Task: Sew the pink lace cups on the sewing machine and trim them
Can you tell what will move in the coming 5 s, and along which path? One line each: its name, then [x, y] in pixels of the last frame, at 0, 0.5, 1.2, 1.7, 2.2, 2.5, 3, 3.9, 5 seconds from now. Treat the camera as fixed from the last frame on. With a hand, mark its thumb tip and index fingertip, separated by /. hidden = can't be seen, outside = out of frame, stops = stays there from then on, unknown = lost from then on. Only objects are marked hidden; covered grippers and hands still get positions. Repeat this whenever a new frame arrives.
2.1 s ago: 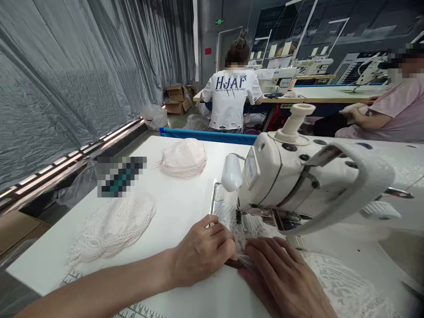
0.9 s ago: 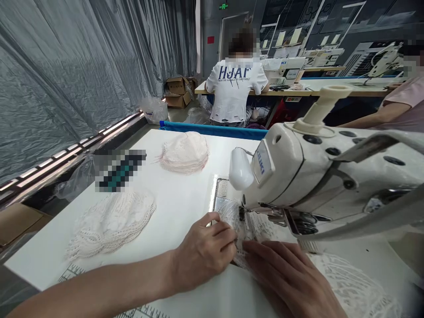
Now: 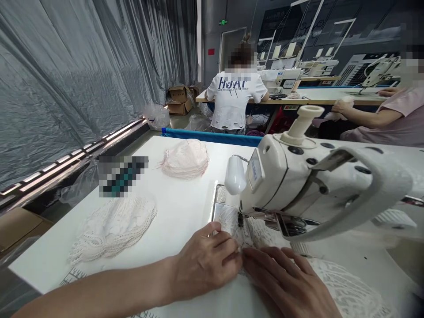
pale pink lace cup with mesh lining: [250, 233] [247, 224] [246, 222] [245, 222] [237, 213] [210, 250] [210, 314] [204, 285] [213, 279]
left hand: [232, 252]/[237, 256] [244, 253]/[243, 237] [243, 246]/[239, 241] [238, 241]/[235, 240] [229, 212]/[228, 219] [196, 279]/[196, 286] [221, 265]/[261, 278] [223, 232]/[231, 227] [230, 234]/[235, 226]
right hand: [263, 278]/[242, 261] [248, 270]/[246, 234] [249, 273]/[246, 241] [251, 265]/[248, 238] [250, 250]/[248, 231] [235, 315]/[232, 273] outside/[234, 304] [251, 277]/[232, 257] [253, 280]/[235, 264]

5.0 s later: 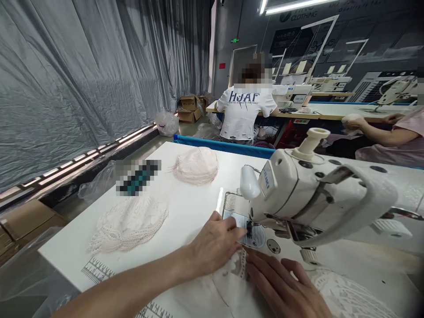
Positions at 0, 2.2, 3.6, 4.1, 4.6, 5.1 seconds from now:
pale pink lace cup with mesh lining: [222, 283] [220, 227] [223, 213] [222, 210] [219, 207] outside
left hand: [239, 241]/[244, 234] [239, 232]/[237, 232] [246, 245]/[247, 250] [240, 240]/[248, 240] [194, 215]/[199, 221] outside
right hand: [263, 286]/[245, 271] [262, 274]/[248, 255] unknown

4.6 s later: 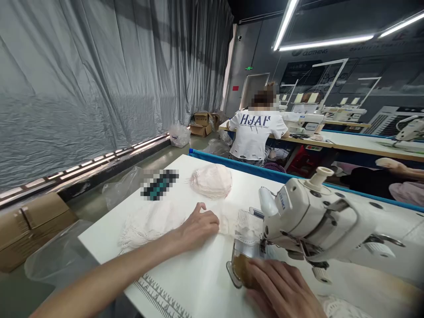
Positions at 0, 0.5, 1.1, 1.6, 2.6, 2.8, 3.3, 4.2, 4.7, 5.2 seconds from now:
pale pink lace cup with mesh lining: [235, 223] outside outside hidden outside outside outside outside outside outside
left hand: [212, 227]/[215, 233] outside unknown

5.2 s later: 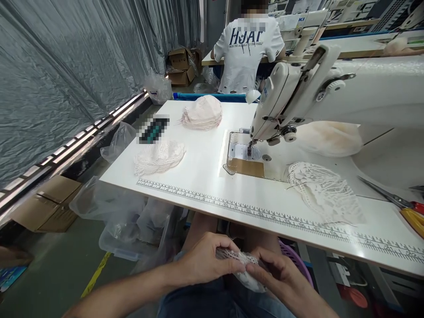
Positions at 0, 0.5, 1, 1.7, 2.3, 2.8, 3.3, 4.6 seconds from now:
pale pink lace cup with mesh lining: [245, 268] [220, 188] [228, 171] [229, 155] [227, 145] stops
pale patterned lace cup: [323, 192] [323, 192] [323, 192] [323, 192] [323, 192] [323, 192] [329, 184] [327, 160]
left hand: [246, 265]/[244, 262] [243, 172]/[238, 174] [251, 160]/[247, 161] [244, 158]/[243, 157] [244, 151]/[246, 155] [249, 156]/[253, 157] [252, 155]/[248, 160] [254, 158]/[249, 159]
right hand: [246, 259]/[252, 275] [245, 178]/[257, 194] [267, 169]/[249, 165] [258, 172]/[249, 161] [258, 172]/[251, 161] [258, 173]/[250, 163] [286, 171]/[277, 169] [262, 166]/[251, 162]

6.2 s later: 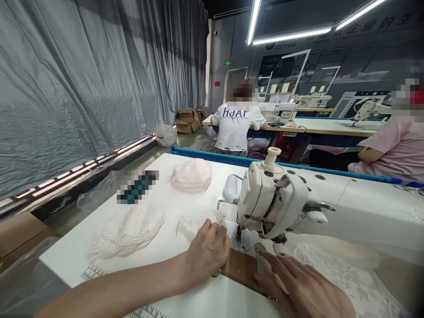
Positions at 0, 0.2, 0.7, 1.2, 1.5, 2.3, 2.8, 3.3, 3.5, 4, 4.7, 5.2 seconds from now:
pale pink lace cup with mesh lining: [202, 228] [247, 297] [249, 295] [257, 267] [255, 263] [253, 249] [253, 249] [254, 247] [254, 243] [248, 238] [253, 241] [251, 251]
left hand: [216, 240]/[225, 246] [237, 279]/[244, 259] [231, 269]/[241, 276] [230, 256]/[231, 260] [228, 254]/[235, 255] [226, 255]/[235, 253] [225, 258]/[236, 255] [226, 257]/[243, 251] [230, 254]/[242, 249] [230, 247]/[241, 242] [228, 245]/[237, 243] [224, 264]/[240, 246]
right hand: [265, 272]/[266, 262] [262, 300]/[253, 263] [253, 280]/[249, 271] [260, 258]/[244, 235] [260, 254]/[241, 237] [256, 284]/[243, 276] [256, 283]/[243, 277] [250, 288]/[243, 271] [249, 279]/[245, 257] [246, 274]/[243, 250] [251, 275]/[246, 265] [253, 275]/[248, 282]

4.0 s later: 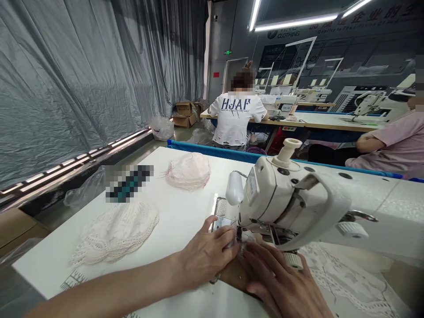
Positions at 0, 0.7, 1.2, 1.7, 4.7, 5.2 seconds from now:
pale pink lace cup with mesh lining: [250, 240] [256, 243] [254, 256] hidden outside hidden
left hand: [230, 250]/[242, 244] [228, 248]/[238, 245] [224, 270]/[242, 250] unknown
right hand: [249, 281]/[244, 252] [254, 282]/[247, 269] [257, 286]/[251, 290] unknown

